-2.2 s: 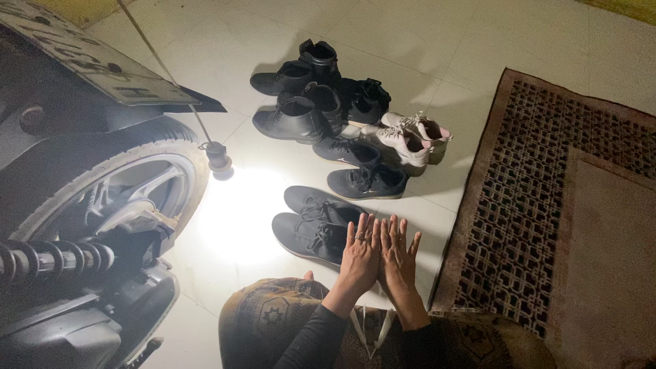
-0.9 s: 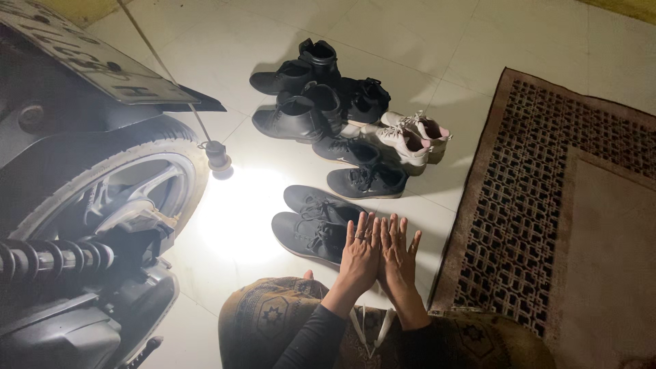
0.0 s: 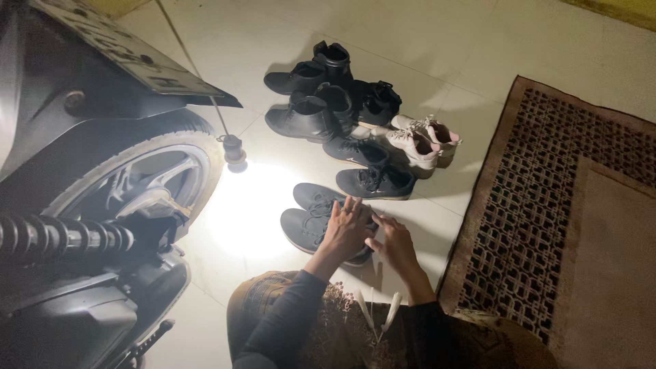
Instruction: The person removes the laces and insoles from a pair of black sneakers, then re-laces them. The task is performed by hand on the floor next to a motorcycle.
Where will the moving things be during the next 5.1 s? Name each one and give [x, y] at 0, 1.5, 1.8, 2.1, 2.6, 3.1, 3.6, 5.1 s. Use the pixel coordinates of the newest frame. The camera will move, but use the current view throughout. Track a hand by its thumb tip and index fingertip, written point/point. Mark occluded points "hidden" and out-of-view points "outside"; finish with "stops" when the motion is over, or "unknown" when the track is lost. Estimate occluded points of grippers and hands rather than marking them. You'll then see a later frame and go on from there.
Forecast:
black low-top sneaker: [318, 236] [304, 206] [305, 208] [303, 207] [302, 208] [305, 206] [299, 202] [304, 203]
black shoelace: [318, 231] hidden hidden hidden [303, 200] [309, 200] [314, 187] [314, 192]
left hand: [369, 235]/[366, 209] [320, 199]/[317, 197] [325, 211]/[315, 210] [332, 209]/[309, 202] [316, 204]/[311, 205] [312, 212]/[307, 206] [311, 195]/[305, 192] [311, 197]/[309, 196]
right hand: [367, 242]/[377, 216] [338, 205]/[342, 199] [339, 204]/[335, 188] [341, 210]/[327, 195] [343, 204]/[339, 203] [323, 203]/[320, 196] [339, 168]/[336, 162] [339, 167]/[338, 164]

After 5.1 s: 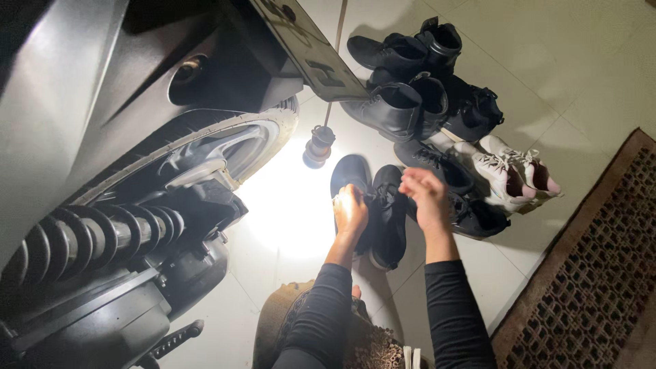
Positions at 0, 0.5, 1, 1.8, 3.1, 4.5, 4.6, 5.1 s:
black shoelace: [369, 196] [365, 197] [364, 193] [387, 188] [371, 192] stops
left hand: [360, 195]/[358, 193] [358, 201]/[360, 192] [351, 183]/[353, 195] [369, 204]/[371, 191] [365, 188]/[370, 185] [365, 206]/[365, 191] [368, 205]/[368, 198] [365, 193]/[362, 191]
right hand: [408, 178]/[407, 173] [373, 199]/[376, 196] [377, 200]/[375, 191] [416, 168]/[418, 156] [375, 202]/[374, 195] [429, 185]/[432, 180] [402, 197]/[402, 191] [378, 197]/[381, 195]

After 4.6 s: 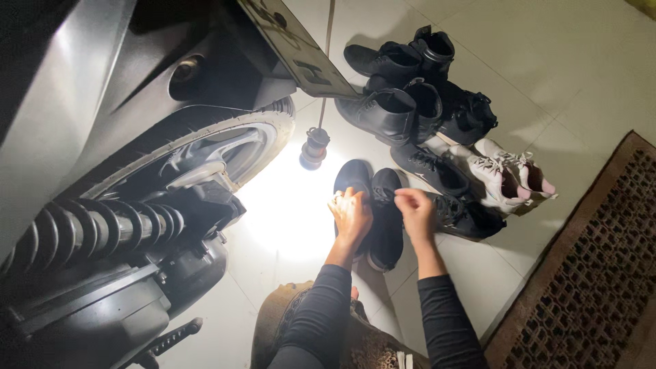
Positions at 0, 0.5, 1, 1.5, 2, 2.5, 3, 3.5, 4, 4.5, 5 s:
black shoelace: [366, 198] [369, 195] [373, 175] [363, 196] [355, 200] [355, 200] [355, 196] [360, 195] [363, 193] [367, 197] [368, 186]
left hand: [365, 206]/[365, 198] [362, 194]/[360, 191] [349, 187]/[347, 189] [352, 200]/[346, 194] [361, 209]/[362, 218] [352, 205]/[356, 210] [354, 206]/[355, 209] [355, 207]/[353, 208] [354, 205]/[354, 208] stops
right hand: [399, 198]/[399, 192] [375, 197]/[378, 196] [400, 162]/[401, 159] [396, 190]/[402, 173] [403, 219]/[396, 204] [407, 219]/[401, 204] [360, 197]/[362, 194] [367, 191]/[368, 192] [370, 187]/[369, 180] [389, 192]/[387, 188] [398, 171]/[396, 161]

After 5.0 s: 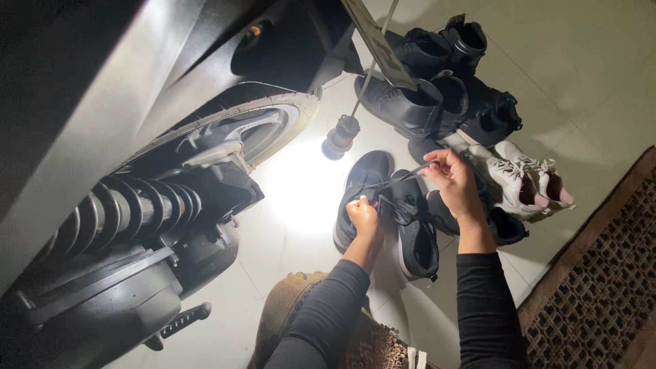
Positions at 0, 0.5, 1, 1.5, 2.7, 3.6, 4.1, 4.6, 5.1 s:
black shoelace: [391, 181] [386, 179] [393, 188] [417, 182] [368, 187] [377, 189] [380, 186] [381, 185] [374, 184]
left hand: [363, 196]/[363, 200] [352, 191]/[351, 188] [361, 198]/[354, 188] [367, 195]/[355, 192] [357, 197]/[348, 177] [367, 193]/[355, 181] [360, 201]/[358, 189] [364, 204]/[364, 185] [366, 204]/[364, 187]
right hand: [426, 169]/[425, 159] [409, 174]/[411, 159] [422, 191]/[421, 188] [470, 166]/[473, 156] [364, 205]/[374, 198] [380, 197]/[384, 190] [391, 192]/[392, 190] [390, 191]/[397, 183] [377, 179]/[380, 179]

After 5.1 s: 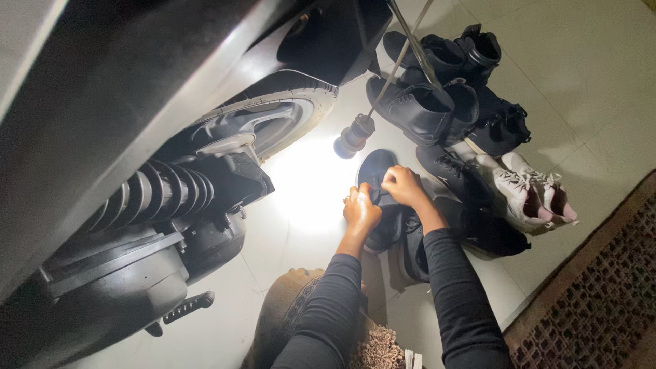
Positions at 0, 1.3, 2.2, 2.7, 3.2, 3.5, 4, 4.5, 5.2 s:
black low-top sneaker: [378, 200] [376, 200] [373, 205] [375, 202] [370, 202] [370, 202] [369, 204] stops
black shoelace: [380, 188] [382, 186] [382, 189] [383, 187] [385, 184] [395, 182] [415, 181] [433, 185] [428, 182]
left hand: [371, 207]/[370, 189] [367, 209]/[369, 188] [375, 194]/[375, 189] [377, 208]/[375, 189] [372, 204]/[369, 188] [367, 203]/[369, 186] [363, 202]/[366, 183] [360, 200]/[366, 183] [356, 200]/[362, 184]
right hand: [384, 182]/[386, 182] [391, 182]/[396, 180] [391, 187]/[391, 184] [390, 186]/[390, 184] [392, 177]/[393, 179] [407, 169]/[415, 167] [443, 158]/[444, 160] [458, 151]/[477, 153] [464, 149]/[488, 156]

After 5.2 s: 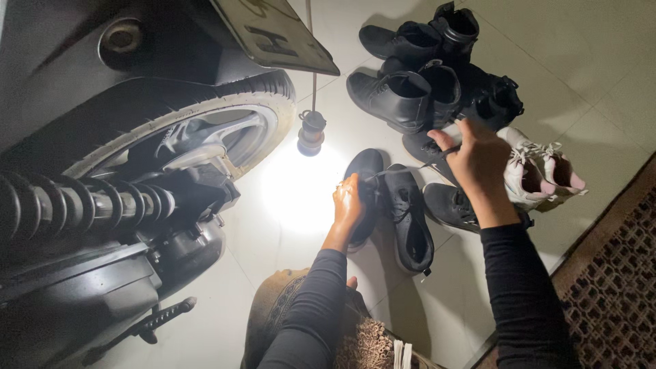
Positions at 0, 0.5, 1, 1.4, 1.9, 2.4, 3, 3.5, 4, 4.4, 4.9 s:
black shoelace: [407, 169] [419, 169] [376, 188] [374, 189] [390, 180] [395, 181] [396, 186] [361, 187] [372, 183] [378, 186] [384, 180]
left hand: [353, 196]/[357, 180] [352, 200]/[349, 177] [353, 193]/[355, 186] [357, 193]/[358, 187] [354, 187]/[352, 181] [344, 192]/[346, 181] [345, 191]/[346, 185] [345, 187]/[343, 184] [344, 185]/[343, 183] [352, 186]/[347, 181] [350, 185]/[348, 180]
right hand: [437, 131]/[464, 135] [436, 152]/[432, 142] [379, 191]/[380, 183] [381, 191]/[385, 190] [413, 175]/[412, 172] [424, 169]/[424, 166] [423, 186]/[426, 179] [363, 200]/[359, 193] [404, 171]/[410, 171] [388, 171]/[399, 175] [411, 179]/[402, 172]

